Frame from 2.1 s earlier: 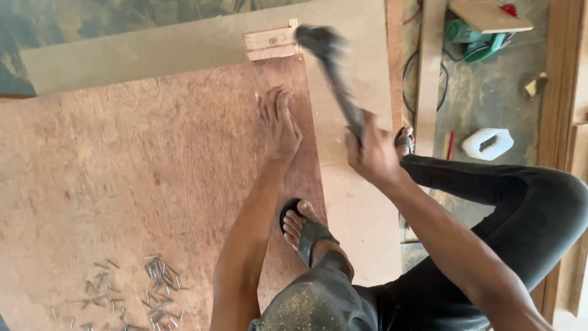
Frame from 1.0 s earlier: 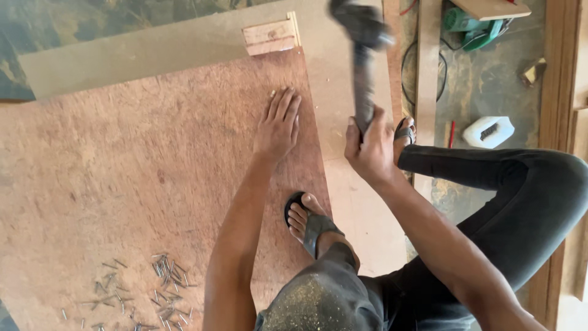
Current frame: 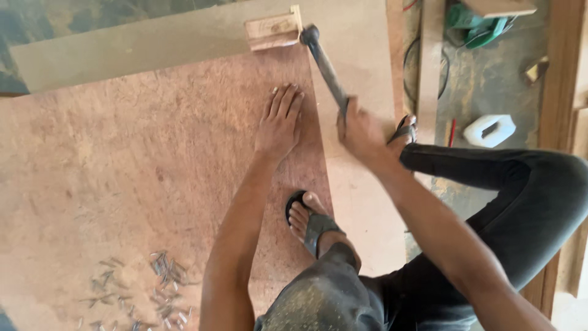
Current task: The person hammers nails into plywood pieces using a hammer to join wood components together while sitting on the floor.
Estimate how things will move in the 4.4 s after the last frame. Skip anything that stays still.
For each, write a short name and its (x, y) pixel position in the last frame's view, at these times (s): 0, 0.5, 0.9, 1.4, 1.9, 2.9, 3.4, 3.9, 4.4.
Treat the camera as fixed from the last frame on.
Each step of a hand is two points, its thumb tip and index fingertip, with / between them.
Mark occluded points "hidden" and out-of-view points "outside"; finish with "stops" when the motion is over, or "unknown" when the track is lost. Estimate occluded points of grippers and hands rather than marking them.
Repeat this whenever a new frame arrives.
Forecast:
ball-peen hammer with wooden handle: (329, 75) (310, 116) (263, 133) (266, 132) (291, 127) (306, 142) stops
left hand: (299, 114)/(300, 92) (264, 156)/(258, 143) (154, 247)/(142, 245) (114, 263)/(107, 265) (164, 168)/(160, 165) (212, 104)/(214, 105) (214, 110)/(212, 111) (217, 108)/(217, 111) (218, 104)/(216, 104)
right hand: (340, 113)/(352, 102) (309, 142)/(314, 137) (267, 158)/(270, 158) (272, 156)/(278, 155) (297, 153)/(301, 151) (310, 110)/(309, 85) (305, 74)/(288, 43) (315, 36)/(300, 26) (319, 39)/(318, 9)

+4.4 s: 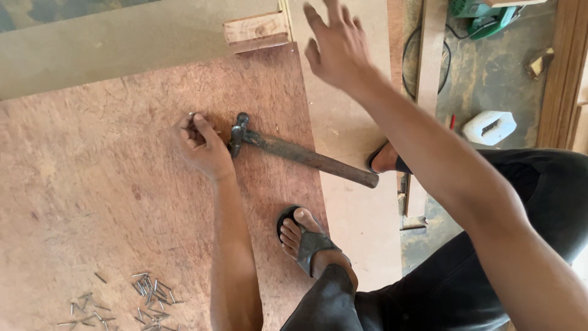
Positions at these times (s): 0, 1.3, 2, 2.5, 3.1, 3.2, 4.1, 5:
ball-peen hammer with wooden handle: (300, 155) (356, 112) (321, 93) (329, 106) (308, 99) (308, 98) (360, 131) (303, 103)
small steel nail: (191, 114) (242, 50) (250, 51) (248, 51) hidden hidden hidden hidden
left hand: (197, 117)/(195, 116) (250, 57)/(248, 52) (257, 59)/(256, 57) (256, 60)/(253, 56) (256, 96)/(252, 87) (258, 113)/(255, 106) (261, 119)/(258, 111) (257, 118)/(254, 111)
right hand: (313, 40)/(311, 4) (362, 148)/(364, 146) (342, 133)/(351, 115) (337, 134)/(348, 116) (332, 134)/(342, 118) (333, 135)/(339, 118) (336, 141)/(335, 133) (329, 135)/(335, 119)

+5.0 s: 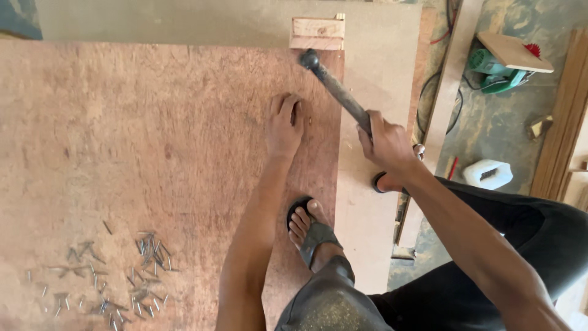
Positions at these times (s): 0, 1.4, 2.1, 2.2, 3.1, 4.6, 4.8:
ball-peen hammer with wooden handle: (344, 98) (363, 95) (342, 85) (358, 93) (361, 104) (367, 102) (347, 84)
left hand: (298, 105)/(297, 98) (299, 105)/(297, 98) (302, 106)/(298, 97) (299, 106)/(296, 99) (297, 105)/(297, 97) (316, 101)/(309, 79) (315, 101)/(309, 82)
right hand: (359, 131)/(367, 119) (376, 122)/(387, 96) (361, 120)/(367, 85) (375, 123)/(394, 91) (365, 111)/(373, 100) (362, 109)/(371, 102) (358, 105)/(367, 97)

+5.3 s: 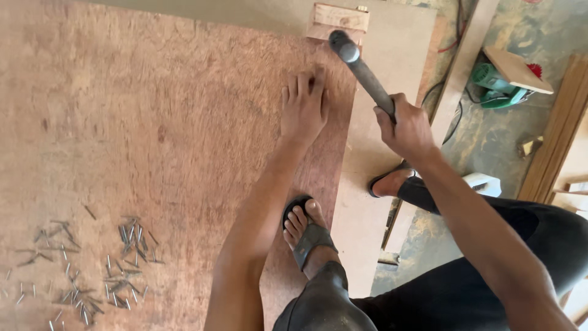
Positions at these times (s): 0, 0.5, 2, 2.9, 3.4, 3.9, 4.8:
ball-peen hammer with wooden handle: (371, 85) (277, 113) (146, 122) (82, 95) (75, 95) (83, 113) (22, 122)
left hand: (325, 97)/(320, 70) (214, 172)/(208, 164) outside outside outside outside outside
right hand: (377, 109)/(387, 104) (284, 136)/(295, 121) (137, 130)/(158, 131) (76, 69)/(95, 99) (61, 68)/(89, 104) (62, 96)/(92, 120) (8, 108)/(25, 122)

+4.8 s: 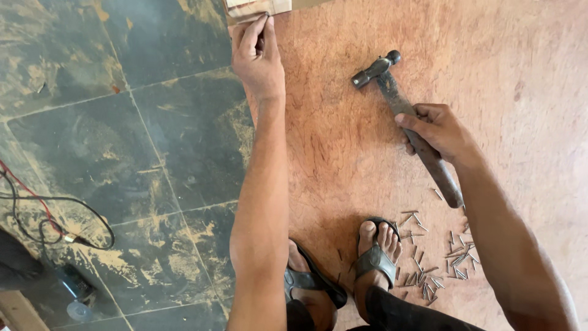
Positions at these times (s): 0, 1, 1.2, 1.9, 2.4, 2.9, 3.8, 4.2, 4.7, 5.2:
ball-peen hammer with wooden handle: (412, 129) (400, 129) (386, 106) (337, 64) (344, 67) (370, 58) (347, 58) (323, 67) (316, 67) (352, 61)
left hand: (269, 25)/(266, 19) (273, 27)/(268, 22) (273, 28)/(268, 23) (274, 29)/(272, 27) (273, 26)/(270, 24) (275, 43)/(269, 33) (293, 95)/(285, 71) stops
right hand: (398, 119)/(403, 129) (392, 131)/(389, 126) (383, 126)/(386, 102) (348, 93)/(358, 75) (352, 97)/(363, 81) (362, 103)/(377, 84) (349, 103)/(362, 87) (349, 106)/(366, 82) (335, 105)/(347, 86) (345, 94)/(358, 73)

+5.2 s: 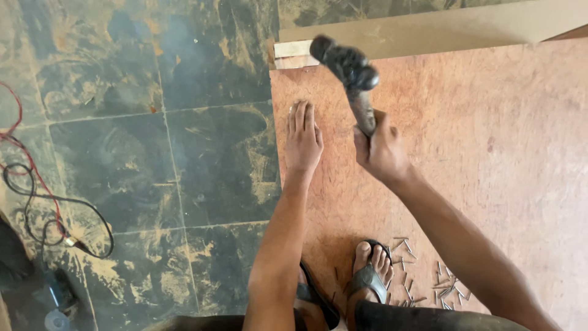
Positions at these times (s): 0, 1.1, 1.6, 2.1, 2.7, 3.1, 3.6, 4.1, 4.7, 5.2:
ball-peen hammer with wooden handle: (362, 106) (361, 92) (340, 101) (334, 101) (337, 105) (379, 148) stops
left hand: (314, 126)/(310, 106) (319, 145)/(313, 123) (320, 146)/(314, 124) (318, 145)/(312, 123) (319, 138)/(311, 117) (304, 135)/(285, 116) (305, 138)/(288, 117) (305, 138)/(290, 116) stops
right hand: (355, 127)/(365, 114) (363, 122)/(372, 94) (349, 123)/(347, 94) (347, 125)/(341, 95) (350, 126)/(350, 92) (330, 111)/(326, 87) (308, 96)/(302, 74) (335, 79)/(320, 77) (353, 86)/(327, 78) (360, 122)/(368, 87)

